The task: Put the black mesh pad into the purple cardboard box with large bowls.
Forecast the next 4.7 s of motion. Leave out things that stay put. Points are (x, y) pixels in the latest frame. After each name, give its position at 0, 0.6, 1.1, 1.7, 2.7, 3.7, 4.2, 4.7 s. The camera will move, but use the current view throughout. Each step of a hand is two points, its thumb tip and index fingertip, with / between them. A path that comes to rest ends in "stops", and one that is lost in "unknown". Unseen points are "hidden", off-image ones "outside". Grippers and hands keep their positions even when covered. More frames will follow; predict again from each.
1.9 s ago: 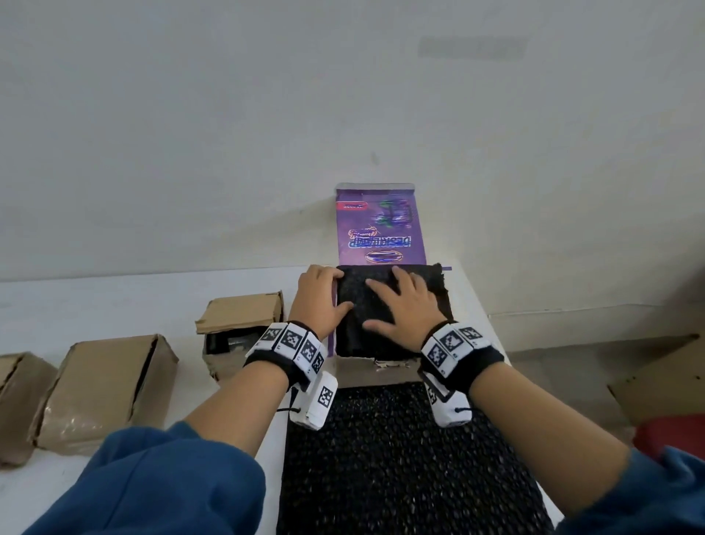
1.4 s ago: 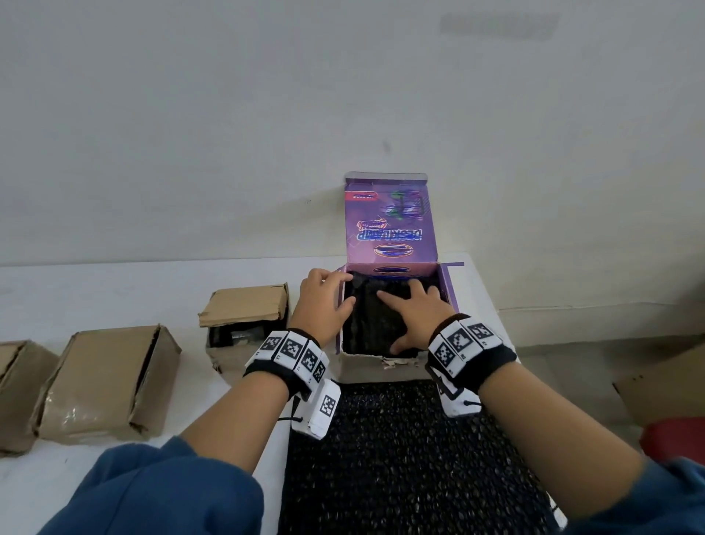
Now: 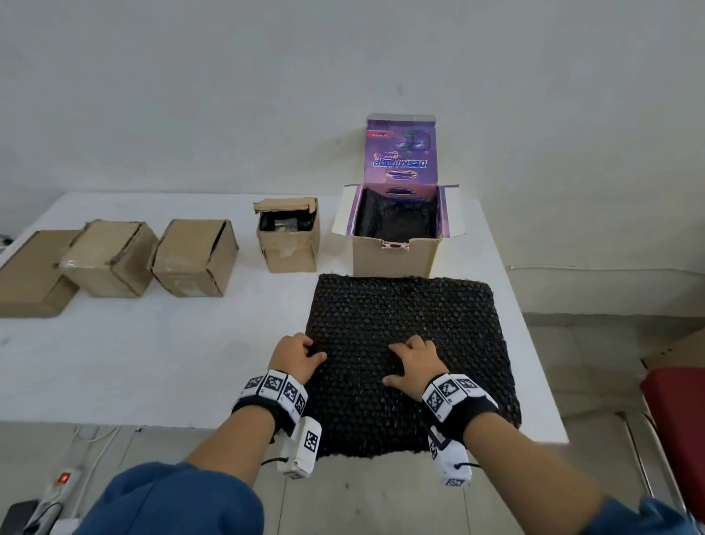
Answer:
black mesh pad: (408, 355) (409, 358) (429, 354) (459, 358) (420, 216) (405, 197) (398, 215) (398, 217)
left hand: (325, 352)/(309, 341) (333, 329)/(326, 332) (415, 323)/(426, 324) (441, 345)/(433, 341) (385, 207)/(379, 164) (369, 177)/(351, 151) (367, 199)/(362, 182) (363, 212)/(365, 198)
right hand: (382, 376)/(391, 344) (380, 373)/(390, 344) (434, 341)/(447, 324) (496, 363)/(504, 352) (494, 192)/(503, 162) (434, 155)/(459, 143) (386, 217)/(399, 183) (363, 232)/(373, 199)

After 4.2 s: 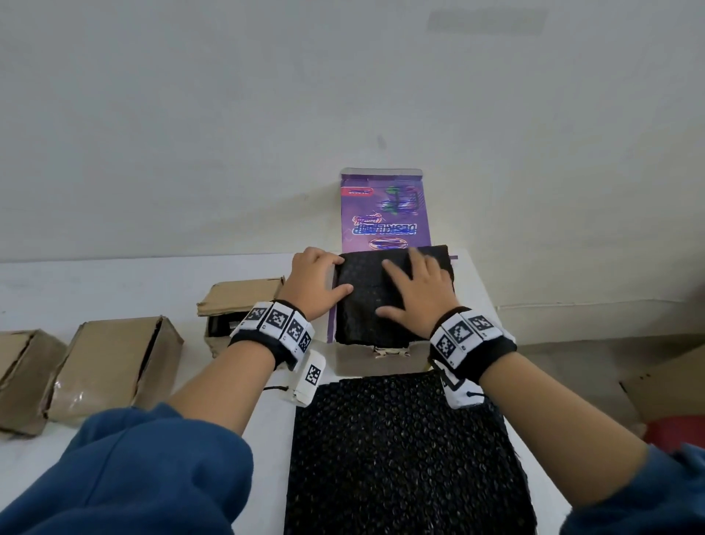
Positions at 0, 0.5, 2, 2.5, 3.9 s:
black mesh pad: (388, 296) (388, 299) (397, 328) (397, 328) hidden
black mesh pad: (405, 461) (405, 461) (408, 474) (441, 481) (453, 402)
left hand: (350, 283)/(342, 258) (345, 297)/(346, 276) (321, 510)/(294, 488) (416, 506)/(434, 487) (437, 406)/(405, 324)
right hand: (376, 308)/(388, 259) (347, 325)/(356, 276) outside/(409, 485) (434, 498)/(443, 481) (515, 394)/(561, 317)

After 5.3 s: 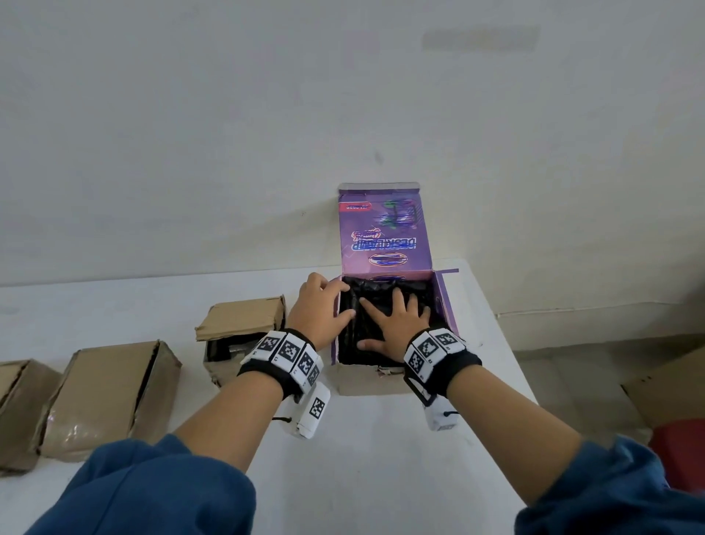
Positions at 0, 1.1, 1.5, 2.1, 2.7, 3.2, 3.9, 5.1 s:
left hand: (352, 310)/(346, 285) (351, 288)/(340, 263) (346, 253)/(333, 253) (339, 265)/(349, 270) (360, 282)/(363, 247) (333, 278)/(359, 275) (372, 349)/(373, 324) (365, 348)/(370, 331)
right hand: (359, 343)/(365, 297) (375, 331)/(378, 289) (433, 288)/(449, 266) (436, 304)/(427, 287) (427, 308)/(430, 283) (481, 274)/(453, 272) (433, 344)/(440, 332) (414, 368)/(418, 376)

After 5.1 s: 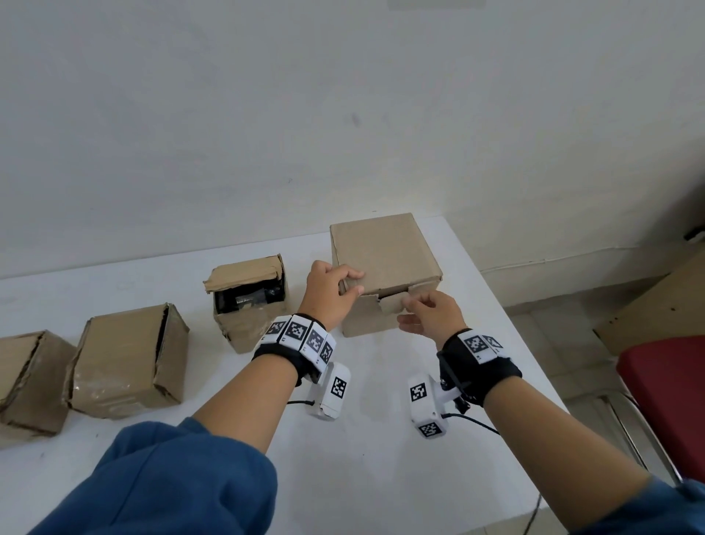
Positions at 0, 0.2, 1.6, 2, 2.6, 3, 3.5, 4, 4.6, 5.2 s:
small brown cardboard box: (249, 303) (249, 303) (249, 303) (249, 303) (255, 303) (258, 302) (260, 302) (259, 303) (265, 303) (267, 302)
left hand: (360, 288)/(363, 274) (360, 288)/(363, 273) (395, 292)/(380, 271) (388, 286)/(380, 272) (221, 284)/(226, 270) (227, 302)/(233, 288) (233, 309)/(234, 296) (236, 311)/(236, 306) (245, 304)/(229, 281) (246, 299)/(219, 266)
right hand: (405, 300)/(409, 305) (406, 294)/(409, 300) (408, 288)/(429, 250) (406, 283)/(425, 257) (269, 299)/(275, 288) (261, 308)/(260, 308) (263, 309)/(266, 308) (261, 298)/(260, 302) (258, 300)/(287, 265) (259, 295)/(283, 265)

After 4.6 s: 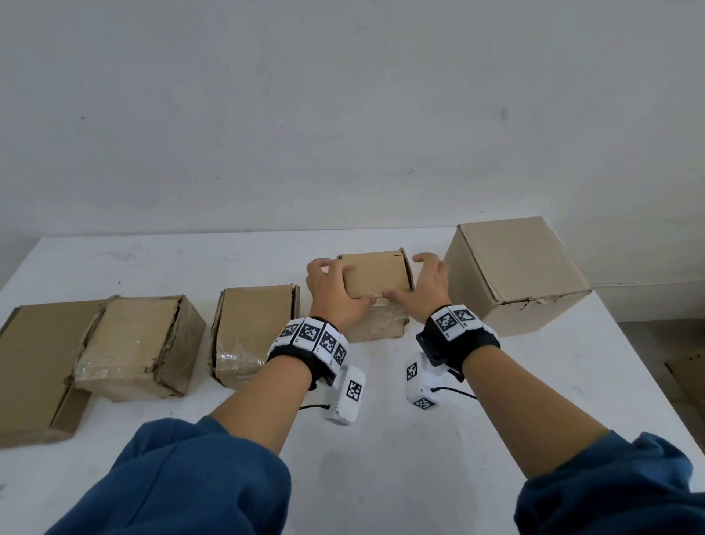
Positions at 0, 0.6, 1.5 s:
left hand: (371, 296)/(355, 270) (374, 291)/(343, 253) (362, 293)/(339, 252)

